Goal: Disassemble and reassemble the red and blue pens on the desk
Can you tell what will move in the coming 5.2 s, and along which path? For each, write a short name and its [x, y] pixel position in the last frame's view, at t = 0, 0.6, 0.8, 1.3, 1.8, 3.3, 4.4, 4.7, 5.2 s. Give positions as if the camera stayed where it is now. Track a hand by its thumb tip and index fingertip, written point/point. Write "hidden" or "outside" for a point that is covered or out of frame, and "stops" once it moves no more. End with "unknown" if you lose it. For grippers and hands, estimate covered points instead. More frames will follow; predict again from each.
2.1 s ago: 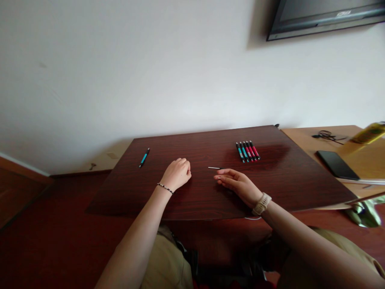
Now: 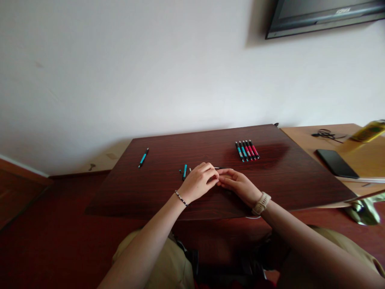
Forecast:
white ink refill: [217, 167] [217, 167] [217, 167] [217, 167] [217, 167] [216, 168] [216, 170] [219, 172] [214, 176]
black pen grip section: hidden hidden hidden hidden [225, 169] [223, 169] [233, 171] stops
left hand: [217, 179]/[218, 181] [191, 168]/[193, 170] [191, 169]/[193, 171] [192, 169]/[194, 170] [197, 171]/[199, 168] [210, 165]/[210, 169] [206, 167]/[206, 171] [210, 173]/[210, 175] [207, 181]/[207, 181]
right hand: [220, 179]/[216, 173] [221, 177]/[217, 173] [221, 176]/[217, 173] [221, 177]/[217, 174] [231, 169]/[227, 165] [228, 168]/[224, 169] [239, 170]/[236, 170] [236, 169]/[233, 168] [223, 174]/[217, 171]

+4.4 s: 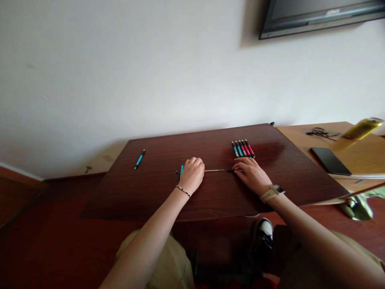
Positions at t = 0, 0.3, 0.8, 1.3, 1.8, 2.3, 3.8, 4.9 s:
white ink refill: [212, 170] [216, 172] [211, 176] [197, 175] [197, 170] stops
left hand: [203, 168]/[204, 172] [207, 174]/[208, 175] [204, 181]/[205, 182] [200, 187]/[197, 186] [198, 180]/[196, 180] [197, 179]/[196, 179] [196, 179]/[197, 179] [200, 179]/[199, 182]
right hand: [236, 170]/[233, 170] [233, 169]/[231, 167] [220, 175]/[214, 171] [217, 177]/[210, 172] [209, 179]/[203, 173] [203, 175]/[198, 168] [201, 171]/[199, 169] [233, 166]/[229, 160]

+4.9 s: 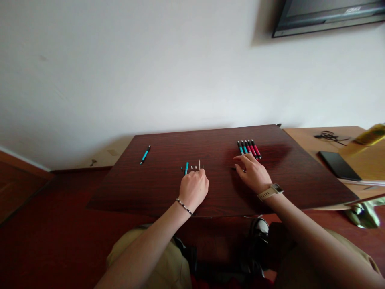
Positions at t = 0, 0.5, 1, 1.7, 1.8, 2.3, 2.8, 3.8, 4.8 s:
black pen grip section: [234, 169] [228, 172] [228, 171] [226, 172] [226, 172] [225, 172] [224, 175] hidden hidden
silver pen tip: hidden hidden hidden hidden hidden hidden hidden [225, 167] [214, 166]
left hand: [204, 176]/[203, 179] [217, 176]/[216, 175] [223, 171]/[223, 181] [223, 170]/[220, 182] [222, 171]/[219, 182] [225, 170]/[223, 177] [225, 171]/[224, 185] [204, 162]/[211, 162] [213, 163]/[212, 162]
right hand: [237, 165]/[234, 159] [232, 174]/[230, 172] [232, 164]/[231, 166] [231, 165]/[230, 166] [231, 165]/[230, 165] [229, 166]/[228, 167] [227, 169]/[226, 167] [225, 169]/[226, 167] [218, 168]/[216, 167]

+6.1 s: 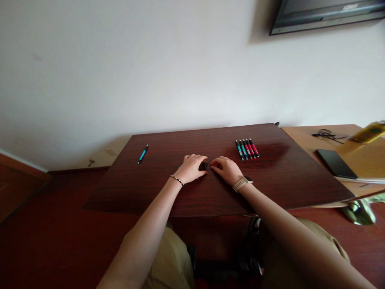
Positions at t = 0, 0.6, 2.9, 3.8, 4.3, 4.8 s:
left hand: [206, 172]/[209, 159] [205, 171]/[209, 159] [240, 214]/[241, 193] [240, 214]/[240, 193] [239, 214]/[240, 193] [230, 202]/[239, 190]

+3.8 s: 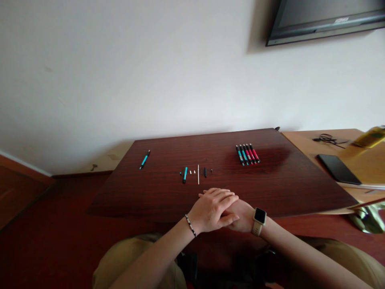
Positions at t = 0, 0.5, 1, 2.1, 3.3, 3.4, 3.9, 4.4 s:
black pen grip section: [205, 173] [205, 173] [205, 173] [204, 169] [209, 178] [211, 179] [215, 179] [214, 178]
silver pen tip: [212, 171] [212, 171] [212, 171] [212, 171] [221, 175] [222, 175] [219, 178] [218, 177]
left hand: [241, 221]/[241, 198] [240, 221]/[241, 199] [231, 208]/[240, 196] [203, 174]/[209, 166] [208, 176]/[211, 177] [210, 177]/[213, 177] [214, 179]/[215, 177] [216, 180]/[213, 178]
right hand: [215, 216]/[201, 197] [214, 216]/[201, 199] [215, 218]/[204, 205] [212, 205]/[203, 200] [222, 176]/[221, 174] [222, 176]/[222, 175] [221, 178]/[220, 177] [221, 179]/[220, 177]

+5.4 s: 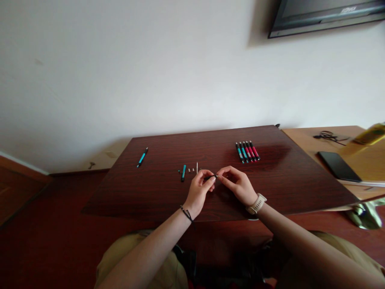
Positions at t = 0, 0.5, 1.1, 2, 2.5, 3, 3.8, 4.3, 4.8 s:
white ink refill: [197, 168] [197, 168] [197, 168] [197, 168] [197, 168] [197, 168] [197, 168] [195, 168] [197, 178]
black pen grip section: [212, 177] [211, 177] [210, 176] [212, 180] [220, 176] [224, 170] stops
silver pen tip: [217, 176] [219, 177] [217, 176] [219, 178] [223, 170] hidden hidden hidden hidden
left hand: [216, 178]/[212, 177] [216, 179]/[213, 176] [214, 178]/[211, 175] [219, 181]/[213, 180] [219, 179]/[218, 178] [228, 189]/[228, 190] [228, 191]/[229, 193] [203, 184]/[209, 180] [197, 195]/[204, 193]
right hand: [219, 177]/[219, 176] [223, 171]/[221, 178] [218, 179]/[216, 176] [220, 176]/[223, 186] [224, 170]/[222, 176] [226, 168]/[224, 168] [224, 175]/[224, 174] [223, 176]/[222, 164] [223, 176]/[221, 164]

